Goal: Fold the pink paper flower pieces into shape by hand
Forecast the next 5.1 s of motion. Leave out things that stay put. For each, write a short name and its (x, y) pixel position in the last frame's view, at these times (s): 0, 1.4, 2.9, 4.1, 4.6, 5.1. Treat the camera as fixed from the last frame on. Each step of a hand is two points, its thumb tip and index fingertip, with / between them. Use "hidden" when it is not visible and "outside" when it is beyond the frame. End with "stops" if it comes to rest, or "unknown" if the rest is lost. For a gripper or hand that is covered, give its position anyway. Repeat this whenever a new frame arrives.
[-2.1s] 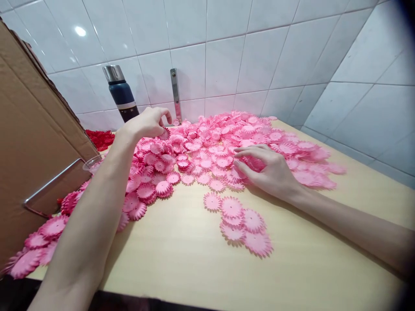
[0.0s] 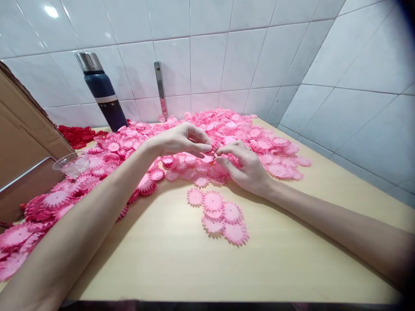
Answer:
left hand: (214, 153)/(213, 155) (210, 160)/(214, 158) (213, 165)/(215, 161) (208, 168)/(211, 166) stops
right hand: (217, 158)/(215, 159) (217, 160)/(215, 162) (216, 163)/(216, 164) (213, 170)/(213, 168) stops

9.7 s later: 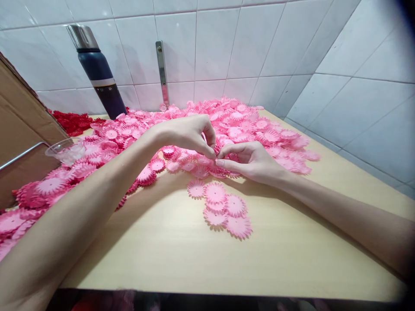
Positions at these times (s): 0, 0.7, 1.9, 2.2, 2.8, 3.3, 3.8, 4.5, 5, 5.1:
pink paper flower piece: (217, 150) (221, 146) (212, 160) (212, 160) (212, 162) stops

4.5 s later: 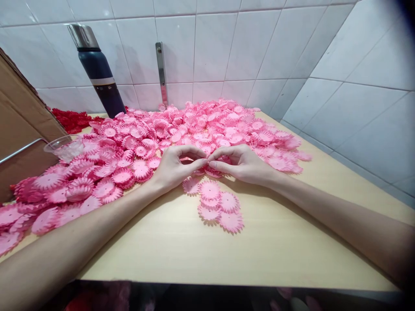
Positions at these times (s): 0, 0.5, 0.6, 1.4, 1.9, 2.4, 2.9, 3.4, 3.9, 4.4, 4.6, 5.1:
pink paper flower piece: (207, 162) (208, 160) (209, 161) (201, 149) (207, 152) (208, 149) (207, 145) (206, 150) stops
left hand: (210, 162)/(209, 161) (211, 161)/(209, 159) (211, 162)/(209, 159) (202, 148)/(193, 143) (208, 155)/(202, 152) (207, 152)/(201, 155) (203, 149)/(201, 153) (204, 152)/(204, 154) (208, 152)/(209, 148) (210, 154)/(205, 150) (210, 154)/(205, 150) (210, 158)/(202, 153)
right hand: (210, 165)/(206, 167) (210, 165)/(206, 167) (210, 164)/(207, 166) (225, 146)/(224, 150) (209, 157)/(212, 154) (221, 141)/(221, 146) (222, 136)/(223, 143) (236, 132)/(237, 138) (209, 152)/(211, 153) (209, 153)/(207, 151) (209, 155)/(207, 151) (210, 156)/(207, 156)

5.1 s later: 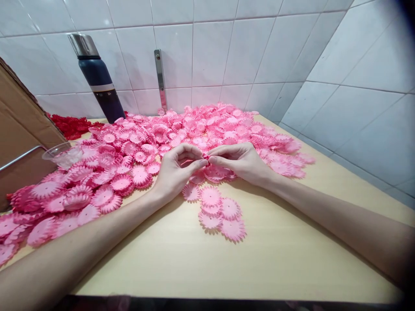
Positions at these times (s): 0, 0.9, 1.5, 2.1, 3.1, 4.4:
left hand: (210, 163)/(202, 159) (208, 161)/(203, 160) (212, 162)/(204, 159) (202, 159)/(197, 157) (204, 155)/(196, 151) (206, 159)/(199, 157)
right hand: (210, 161)/(207, 161) (213, 165)/(211, 163) (211, 162)/(210, 164) (209, 162)/(210, 163) (219, 144)/(218, 148) (208, 167)/(208, 167)

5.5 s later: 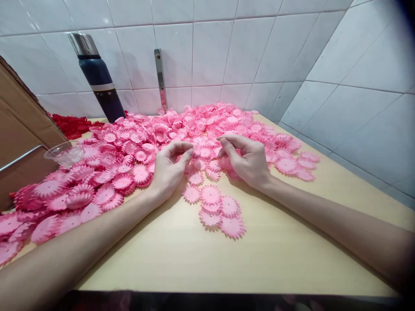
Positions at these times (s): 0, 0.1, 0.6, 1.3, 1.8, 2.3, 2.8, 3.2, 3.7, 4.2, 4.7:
pink paper flower piece: (195, 153) (199, 154) (205, 158) (206, 155) (205, 158) (183, 158) (201, 155) (202, 154) (202, 155) (202, 156) (201, 159)
left hand: (196, 152)/(194, 149) (200, 154)/(198, 151) (207, 159)/(202, 155) (206, 158)/(202, 156) (205, 160)/(199, 157) (183, 148)/(175, 151) (202, 155)/(197, 153) (202, 156)/(197, 153) (202, 155)/(197, 153) (201, 157)/(198, 154) (200, 157)/(203, 156)
right hand: (219, 144)/(214, 145) (213, 152)/(209, 156) (205, 165)/(207, 167) (207, 164)/(207, 166) (209, 165)/(207, 169) (231, 143)/(231, 147) (202, 161)/(204, 163) (203, 162)/(205, 167) stops

